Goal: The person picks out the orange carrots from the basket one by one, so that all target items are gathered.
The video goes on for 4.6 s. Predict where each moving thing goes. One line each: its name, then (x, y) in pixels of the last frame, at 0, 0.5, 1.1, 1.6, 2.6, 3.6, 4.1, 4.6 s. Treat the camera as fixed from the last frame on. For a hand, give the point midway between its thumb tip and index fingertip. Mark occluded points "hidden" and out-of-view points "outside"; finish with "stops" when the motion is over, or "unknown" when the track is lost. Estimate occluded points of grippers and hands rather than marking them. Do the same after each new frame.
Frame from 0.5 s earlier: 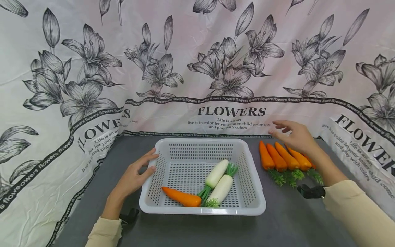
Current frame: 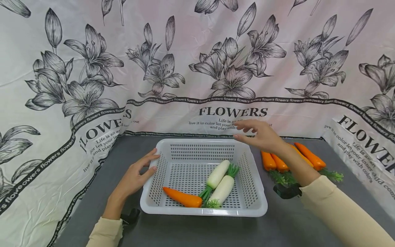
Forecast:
orange carrot with green leaves: (186, 199) (186, 199) (186, 199) (185, 199) (184, 200) (184, 198) (187, 190) (206, 167)
right hand: (236, 130) (204, 154) (193, 186) (194, 197) (198, 203) (198, 200) (198, 187) (219, 167)

